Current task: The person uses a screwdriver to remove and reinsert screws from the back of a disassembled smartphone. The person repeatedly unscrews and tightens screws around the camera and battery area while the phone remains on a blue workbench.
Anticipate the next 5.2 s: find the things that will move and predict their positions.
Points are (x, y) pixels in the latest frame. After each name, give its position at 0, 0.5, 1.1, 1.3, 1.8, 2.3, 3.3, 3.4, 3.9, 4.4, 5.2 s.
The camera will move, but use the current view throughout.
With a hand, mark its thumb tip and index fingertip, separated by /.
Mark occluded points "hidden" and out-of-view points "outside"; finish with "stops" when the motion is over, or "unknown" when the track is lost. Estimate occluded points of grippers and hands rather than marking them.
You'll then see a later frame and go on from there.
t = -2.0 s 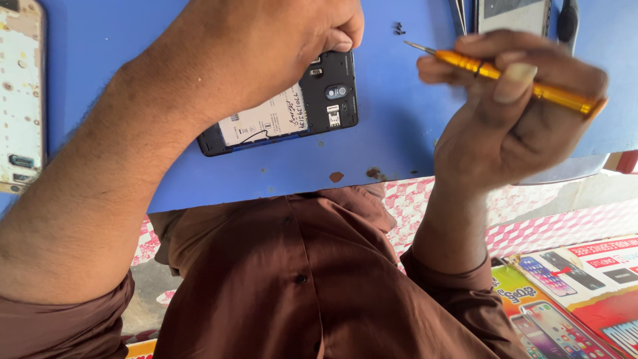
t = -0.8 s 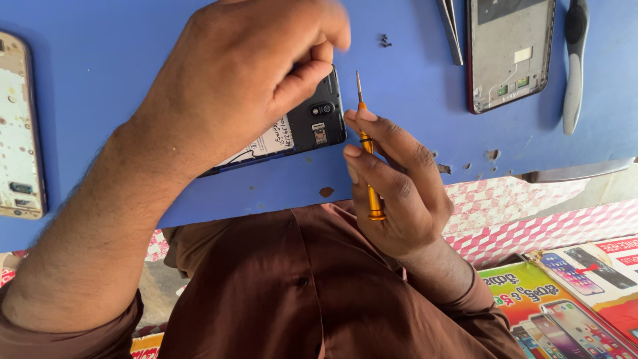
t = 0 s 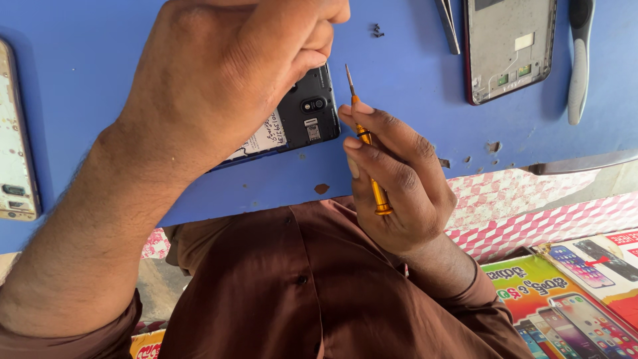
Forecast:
gold precision screwdriver: (366, 141) (351, 127) (348, 127) (347, 127) (345, 129) (385, 132) (423, 81) (445, 92) (399, 52) (362, 64) (363, 60)
black opened smartphone with white label: (267, 128) (271, 132) (294, 132) (294, 133) (308, 132) (285, 127) (266, 111) (266, 111) (266, 111) (274, 115) (275, 115)
left hand: (315, 49)/(315, 29) (318, 44)/(333, 27) (300, 64)/(323, 48) (297, 66)/(323, 52) (321, 77)/(318, 66) (292, 47)/(318, 43) (259, 73)/(253, 26) (229, 90)/(198, 46) (200, 184)/(108, 102) (203, 173)/(133, 82) unknown
right hand: (348, 145)/(355, 139) (316, 144)/(335, 123) (309, 147)/(328, 121) (308, 148)/(328, 123) (306, 146)/(325, 122) (345, 158)/(367, 114) (415, 88)/(445, 68) (428, 90)/(481, 62) (388, 59)/(521, 2) (365, 62)/(469, 9) (367, 57)/(470, 2)

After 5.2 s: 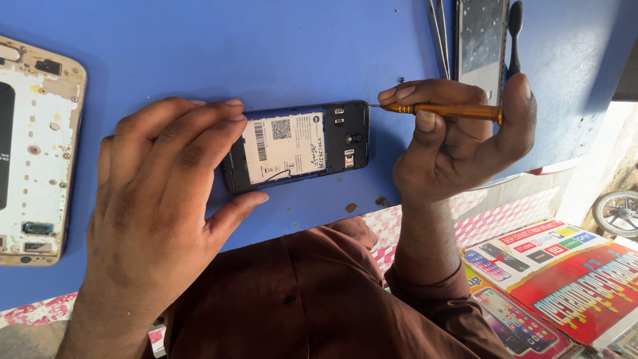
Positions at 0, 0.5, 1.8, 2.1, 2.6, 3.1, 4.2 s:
gold precision screwdriver: (437, 110) (435, 109) (432, 107) (426, 113) (411, 114) (399, 116) (412, 118)
right hand: (434, 107)/(530, 84) (433, 107)/(529, 83) (430, 105)/(526, 84) (421, 108)/(506, 90) (392, 95)/(455, 65) (359, 105)/(417, 79) (375, 113)/(433, 86)

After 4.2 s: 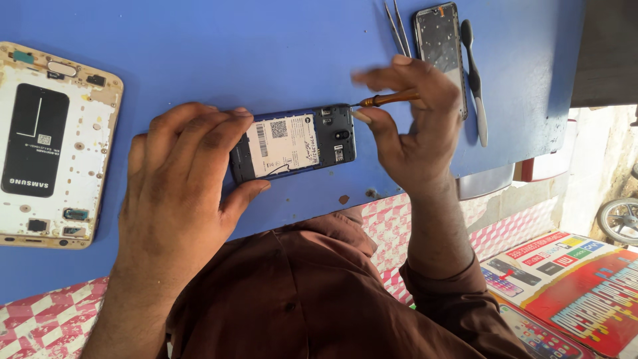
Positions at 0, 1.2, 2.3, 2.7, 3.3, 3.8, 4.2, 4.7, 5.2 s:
gold precision screwdriver: (393, 98) (378, 99) (386, 95) (389, 95) (390, 103) (393, 106) (386, 97) (387, 90) (388, 96)
right hand: (364, 100)/(404, 67) (364, 91)/(391, 74) (363, 90)/(394, 70) (361, 97)/(395, 72) (361, 105)/(390, 80) (362, 93)/(399, 77) (367, 88)/(394, 73) (364, 85)/(396, 58) (369, 89)/(390, 77)

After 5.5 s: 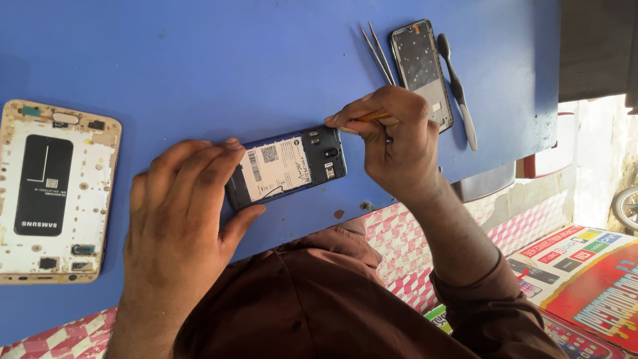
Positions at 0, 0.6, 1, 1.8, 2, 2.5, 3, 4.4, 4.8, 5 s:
gold precision screwdriver: (371, 118) (378, 107) (390, 115) (397, 99) (398, 94) (397, 96) (378, 102) (378, 106) (375, 111) (392, 110)
black opened smartphone with white label: (284, 166) (291, 158) (289, 159) (275, 186) (274, 196) (276, 208) (280, 202) (291, 193) (298, 188) (293, 181)
left hand: (262, 211)/(234, 148) (262, 217)/(235, 154) (265, 214)/(236, 150) (266, 201)/(237, 140) (266, 200)/(234, 143) (264, 209)/(232, 149) (264, 204)/(235, 148) (262, 197)/(235, 145) (263, 202)/(234, 147) (261, 206)/(232, 146)
right hand: (353, 107)/(375, 100) (358, 104)/(384, 75) (371, 111)/(399, 82) (385, 107)/(421, 59) (384, 103)/(417, 56) (380, 99)/(413, 58) (360, 106)/(380, 66) (361, 97)/(388, 85) (360, 100)/(390, 83) (384, 103)/(434, 78)

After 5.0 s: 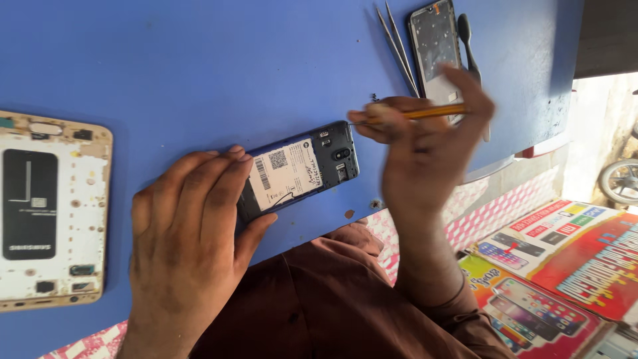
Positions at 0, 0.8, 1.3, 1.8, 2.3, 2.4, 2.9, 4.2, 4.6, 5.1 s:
gold precision screwdriver: (413, 114) (461, 138) (463, 135) (455, 133) (457, 128) (455, 127) (432, 168) (419, 202) stops
black opened smartphone with white label: (295, 172) (281, 163) stops
left hand: (271, 216)/(241, 158) (348, 157)/(356, 144) (377, 101)/(379, 101) (388, 97)/(382, 96) (325, 131)/(320, 128) (286, 137)/(281, 131) (274, 197)/(268, 187) (343, 214)/(313, 189) (340, 211)/(309, 187) (334, 214)/(302, 194)
right hand: (405, 107)/(463, 81) (459, 132)/(501, 114) (455, 130)/(496, 108) (439, 130)/(490, 100) (443, 126)/(489, 93) (441, 126)/(486, 93) (419, 163)/(472, 130) (416, 199)/(472, 164) (421, 199)/(468, 161) (419, 200)/(466, 162)

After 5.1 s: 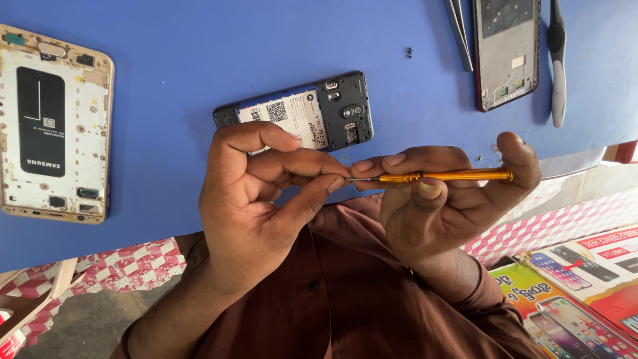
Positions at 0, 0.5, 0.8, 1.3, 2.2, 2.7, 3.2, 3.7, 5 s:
gold precision screwdriver: (432, 177) (436, 185) (440, 205) (431, 223) (445, 198) (454, 157) (440, 158) (430, 167) (427, 164)
tiny black screw: (347, 179) (352, 184) (353, 188) (351, 189) (377, 175) hidden hidden hidden hidden
left hand: (326, 175)/(287, 145) (329, 179)/(292, 155) (333, 182)/(293, 161) (331, 187)/(286, 182) (368, 187)/(373, 156) (364, 138)/(400, 122) (350, 160)/(382, 135) (351, 163)/(376, 129) (349, 162)/(373, 110)
right hand: (431, 174)/(504, 135) (438, 182)/(513, 150) (440, 201)/(507, 183) (419, 223)/(481, 218) (438, 195)/(490, 185) (431, 147)/(494, 135) (415, 145)/(485, 133) (404, 149)/(461, 137) (401, 149)/(463, 141)

